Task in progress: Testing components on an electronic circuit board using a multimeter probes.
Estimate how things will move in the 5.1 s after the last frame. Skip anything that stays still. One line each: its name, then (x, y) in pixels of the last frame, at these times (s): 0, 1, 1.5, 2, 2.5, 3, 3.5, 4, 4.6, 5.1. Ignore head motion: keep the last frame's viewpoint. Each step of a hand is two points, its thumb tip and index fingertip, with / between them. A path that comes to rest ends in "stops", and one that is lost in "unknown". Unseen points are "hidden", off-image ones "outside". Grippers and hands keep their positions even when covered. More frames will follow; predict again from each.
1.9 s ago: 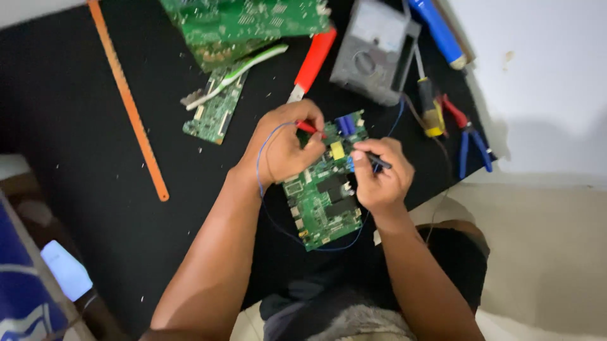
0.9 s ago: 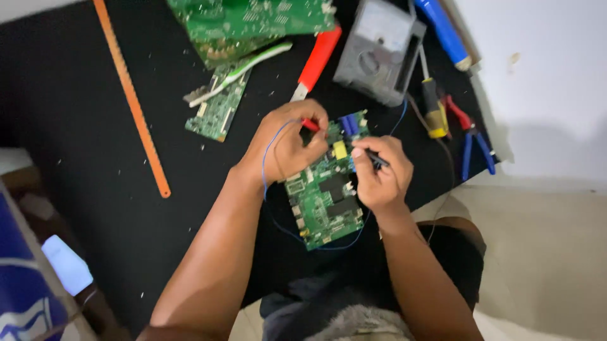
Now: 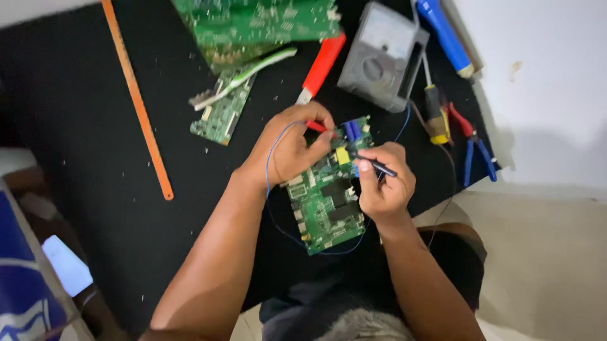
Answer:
black multimeter probe: (377, 166) (361, 163) (366, 158) (368, 157) (383, 175) (373, 180) (374, 164) (401, 153) (391, 158) (379, 156)
right hand: (362, 157)/(359, 153) (348, 159)/(347, 151) (352, 152)/(351, 144) (353, 153)/(352, 144) (369, 168)/(365, 160) (356, 166)/(355, 163) (361, 155)/(365, 146) (392, 148)/(387, 138) (375, 149)/(373, 147) (363, 147)/(361, 143)

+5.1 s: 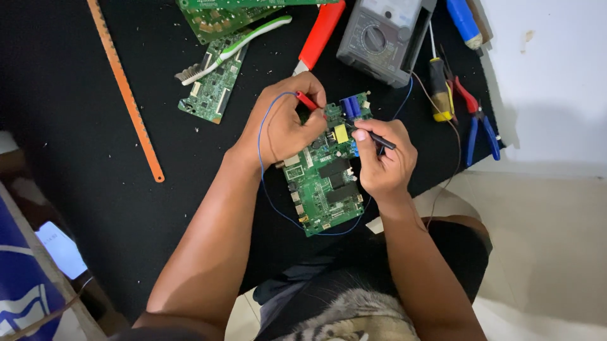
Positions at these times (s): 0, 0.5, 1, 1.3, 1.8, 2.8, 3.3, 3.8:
black multimeter probe: (375, 136) (374, 138) (380, 138) (384, 139) (372, 136) (359, 146) stops
right hand: (358, 128)/(356, 123) (359, 127)/(356, 125) (363, 128)/(360, 126) (367, 135)/(366, 130) (358, 133)/(356, 126) (348, 137)/(344, 132) stops

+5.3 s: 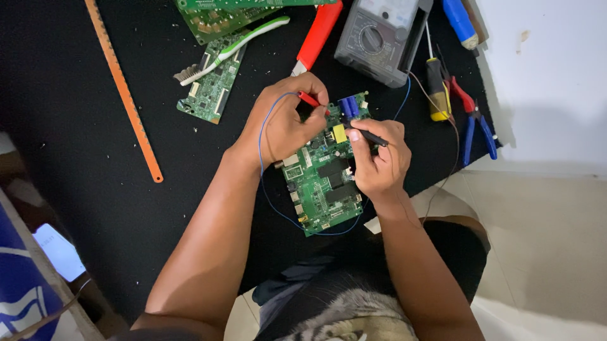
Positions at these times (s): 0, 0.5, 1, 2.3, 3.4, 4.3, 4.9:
left hand: (324, 107)/(325, 102) (324, 107)/(325, 100) (324, 107)/(320, 98) (313, 116)/(312, 108) (325, 106)/(323, 102) (322, 118)/(320, 107) (321, 117)/(320, 106)

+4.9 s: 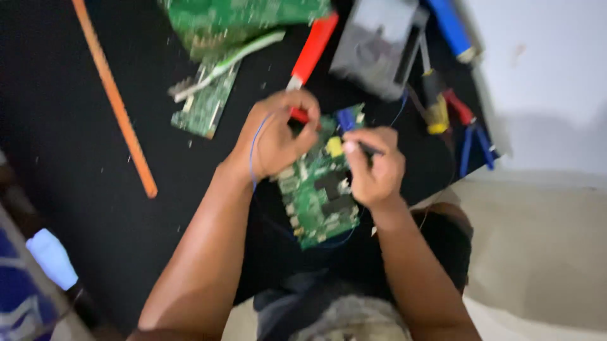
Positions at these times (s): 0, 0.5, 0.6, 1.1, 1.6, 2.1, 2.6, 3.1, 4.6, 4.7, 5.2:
red multimeter probe: (301, 116) (308, 112) (305, 110) (315, 107) (306, 89) (322, 96) (322, 100) (325, 99) stops
black multimeter probe: (366, 147) (377, 148) (378, 149) (379, 154) (380, 151) (378, 154) (359, 160) (355, 161) (343, 161) stops
left hand: (319, 128)/(317, 118) (322, 125)/(319, 112) (318, 124)/(316, 113) (328, 119)/(328, 109) (325, 101)/(330, 85) (329, 110)/(331, 93) (329, 113)/(331, 95) (329, 114)/(336, 94) (330, 115)/(338, 96) stops
right hand: (348, 142)/(346, 136) (360, 142)/(359, 138) (362, 143)/(360, 140) (368, 146)/(362, 135) (364, 144)/(361, 137) (363, 148)/(357, 142) (344, 151)/(340, 146) (339, 149)/(334, 146) (329, 150)/(323, 141) (329, 149)/(324, 142) (330, 148)/(329, 145)

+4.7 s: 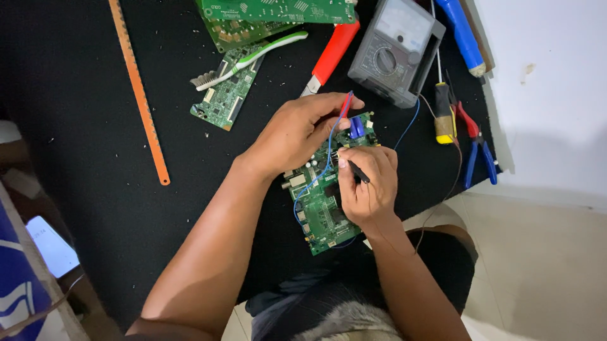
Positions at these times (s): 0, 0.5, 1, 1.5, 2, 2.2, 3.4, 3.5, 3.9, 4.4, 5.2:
red multimeter probe: (345, 109) (347, 108) (346, 109) (343, 110) (344, 108) (342, 111) (345, 109) (346, 106) (340, 109) (350, 106) (335, 93)
black multimeter probe: (356, 170) (358, 169) (358, 168) (358, 171) (360, 169) (357, 170) (369, 163) (370, 161) (367, 162) (433, 163) (429, 150)
left hand: (347, 124)/(357, 104) (349, 124)/(360, 105) (349, 125)/(358, 105) (347, 127)/(354, 106) (348, 126)/(355, 104) (345, 130)/(352, 108) (348, 123)/(357, 102) (350, 123)/(359, 99) (341, 127)/(347, 107) (343, 129)/(352, 103) (340, 107)/(350, 91)
right hand: (342, 157)/(338, 149) (344, 156)/(343, 153) (345, 156)/(342, 150) (343, 159)/(342, 156) (343, 158)/(342, 156) (341, 158)/(339, 157) (354, 153)/(352, 148) (352, 152)/(351, 146) (350, 154)/(348, 147) (423, 162)/(426, 154) (423, 142)/(414, 141)

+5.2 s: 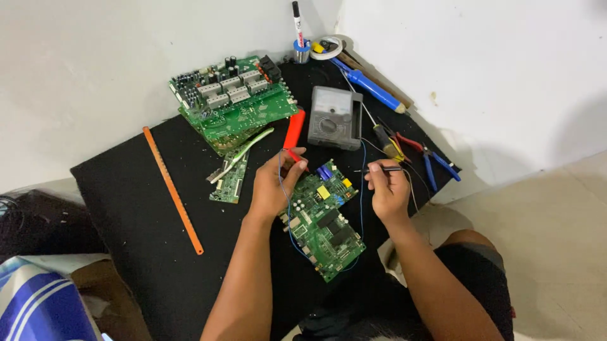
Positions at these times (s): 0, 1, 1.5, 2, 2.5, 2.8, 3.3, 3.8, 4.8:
red multimeter probe: (297, 158) (293, 161) (297, 165) (306, 179) (313, 184) stops
black multimeter probe: (383, 169) (383, 172) (380, 176) (376, 186) (365, 189) (366, 189) stops
left hand: (304, 165)/(305, 154) (302, 166)/(301, 157) (307, 169)/(304, 163) (317, 185)/(312, 178) (320, 187)/(318, 184) stops
right hand: (375, 165)/(371, 168) (373, 168)/(370, 170) (369, 176)/(368, 174) (364, 188)/(363, 189) (353, 191)/(353, 192) (353, 191)/(353, 192) stops

